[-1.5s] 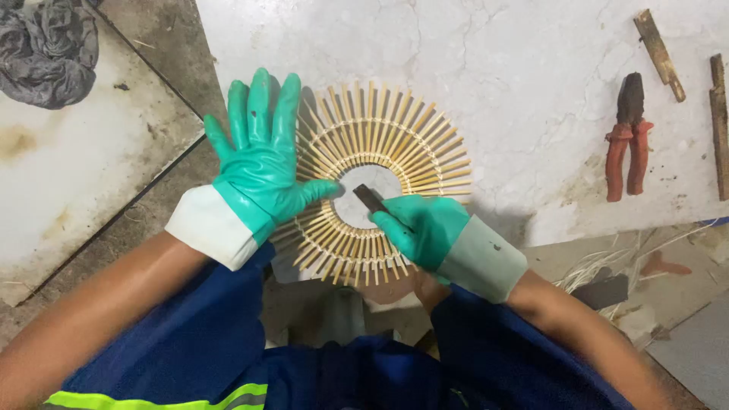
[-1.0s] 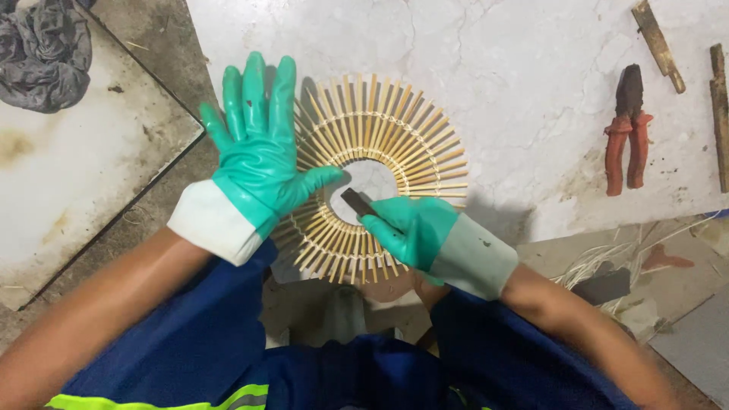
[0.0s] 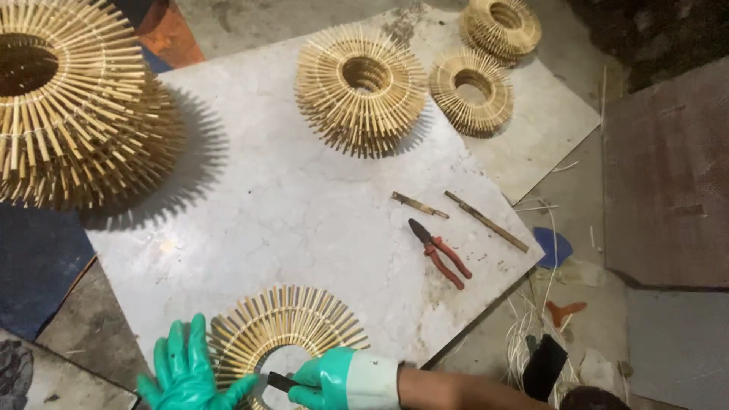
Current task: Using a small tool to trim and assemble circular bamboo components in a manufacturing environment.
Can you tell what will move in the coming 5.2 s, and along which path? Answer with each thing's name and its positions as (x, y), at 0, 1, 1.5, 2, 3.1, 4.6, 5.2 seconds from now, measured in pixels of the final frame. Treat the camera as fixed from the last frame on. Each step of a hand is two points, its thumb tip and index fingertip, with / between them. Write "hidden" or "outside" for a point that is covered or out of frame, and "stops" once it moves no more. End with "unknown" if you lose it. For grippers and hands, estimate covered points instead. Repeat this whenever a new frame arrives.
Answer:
green-handled scraper: (303, 393) (308, 377) (309, 371) (298, 372) (301, 380) (317, 373) (320, 366)
left hand: (255, 383)/(200, 322) (269, 372)/(198, 321) (265, 378)/(196, 323) (260, 373)/(196, 320) (264, 377)/(201, 321) (272, 373)/(245, 297) (269, 375)/(228, 299)
right hand: (301, 397)/(313, 394) (302, 387)/(301, 380) (298, 381)/(303, 376) (284, 371)/(295, 376) (293, 390)/(294, 384) (298, 364)/(302, 375) (307, 357)/(308, 366)

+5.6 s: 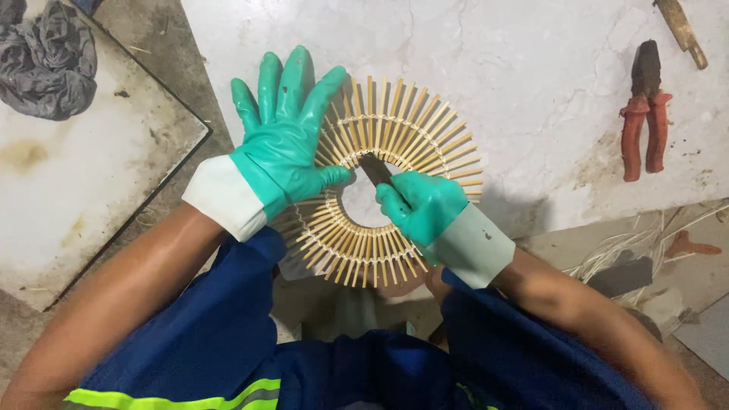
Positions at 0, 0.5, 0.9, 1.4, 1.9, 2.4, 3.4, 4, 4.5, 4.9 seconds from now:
left hand: (350, 183)/(338, 72) (349, 185)/(335, 72) (346, 187)/(320, 76) (346, 186)/(318, 74) (347, 185)/(308, 78) (339, 190)/(297, 76) (341, 188)/(303, 78) (341, 189)/(299, 75) (348, 174)/(315, 49) (352, 179)/(337, 75)
right hand: (382, 194)/(387, 195) (383, 194)/(387, 196) (391, 203)/(386, 220) (390, 190)/(384, 197) (387, 194)/(386, 199) (389, 197)/(395, 202) (384, 188)/(384, 183) (391, 181)/(388, 191) stops

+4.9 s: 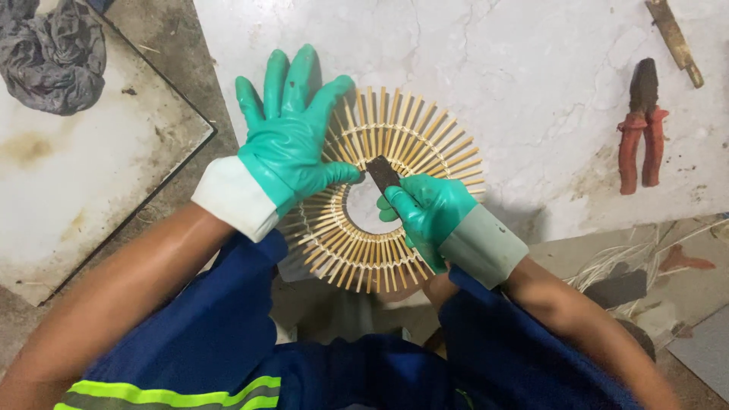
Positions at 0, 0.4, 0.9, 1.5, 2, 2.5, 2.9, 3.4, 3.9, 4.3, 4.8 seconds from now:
bamboo sunburst ring: (377, 197) (373, 195) (372, 194) (378, 181) (377, 187) (370, 187) (375, 199) (431, 168) (395, 137) (376, 151) (375, 156)
green-handled scraper: (408, 213) (402, 218) (397, 232) (387, 206) (386, 228) (457, 192) (554, 146) (554, 136) stops
left hand: (357, 185)/(345, 84) (347, 188)/(314, 80) (342, 189)/(313, 78) (342, 182)/(299, 74) (365, 170)/(334, 53) (329, 169)/(279, 65) (313, 152)/(315, 109) (319, 217)/(360, 177) (293, 227)/(330, 207) (342, 181)/(326, 127) (337, 173)/(329, 141)
right hand: (394, 194)/(390, 203) (388, 203)/(396, 209) (389, 219)/(393, 224) (370, 195)/(374, 203) (377, 228)/(372, 215) (457, 190)/(443, 178) (568, 140)/(576, 136) (640, 147)/(602, 147) (590, 132)/(560, 133) (371, 116)/(402, 124) (378, 126)/(400, 125)

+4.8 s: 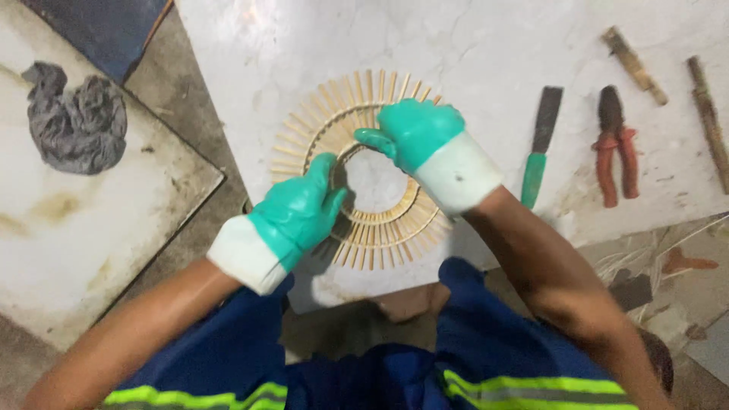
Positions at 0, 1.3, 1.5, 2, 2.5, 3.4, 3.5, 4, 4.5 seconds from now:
bamboo sunburst ring: (375, 175) (371, 171) (374, 168) (370, 179) (369, 161) (410, 199) (402, 190) (613, 10) outside
left hand: (342, 194)/(332, 166) (345, 191)/(325, 158) (344, 184)/(327, 153) (331, 175)/(321, 158) (330, 167)/(327, 135) (317, 177)/(341, 160) (299, 163)/(330, 150) outside unknown
right hand: (374, 146)/(395, 143) (355, 145)/(379, 145) (357, 137)/(389, 138) (391, 153)/(407, 159) (404, 148)/(406, 146) (640, 182)/(560, 135) (615, 182)/(539, 140) outside outside

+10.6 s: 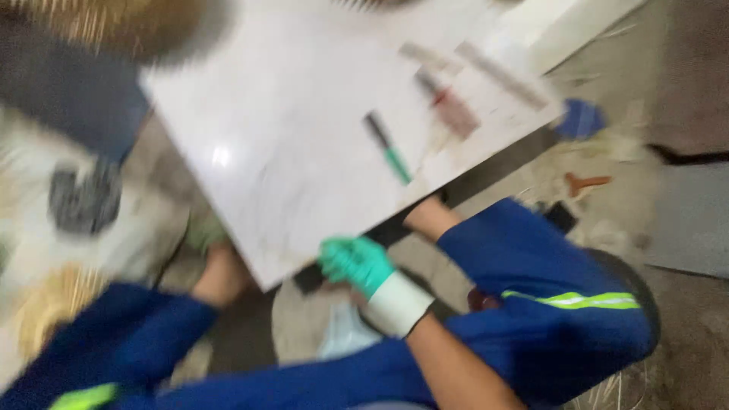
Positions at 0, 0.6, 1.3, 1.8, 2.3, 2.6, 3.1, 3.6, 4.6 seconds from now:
left hand: (118, 247)/(107, 204) (280, 236)/(278, 208) (281, 221)/(280, 194) (275, 222)/(279, 196) (278, 220)/(277, 201) (276, 221)/(278, 202) (274, 223)/(276, 201) (273, 222)/(275, 201) (285, 232)/(275, 198)
right hand: (334, 253)/(325, 245) (316, 234)/(309, 237) (315, 237)/(314, 235) (321, 235)/(315, 232) (318, 240)/(315, 238) (321, 236)/(318, 236) (315, 240)/(315, 240) (315, 239)/(312, 243) (310, 243)/(311, 243)

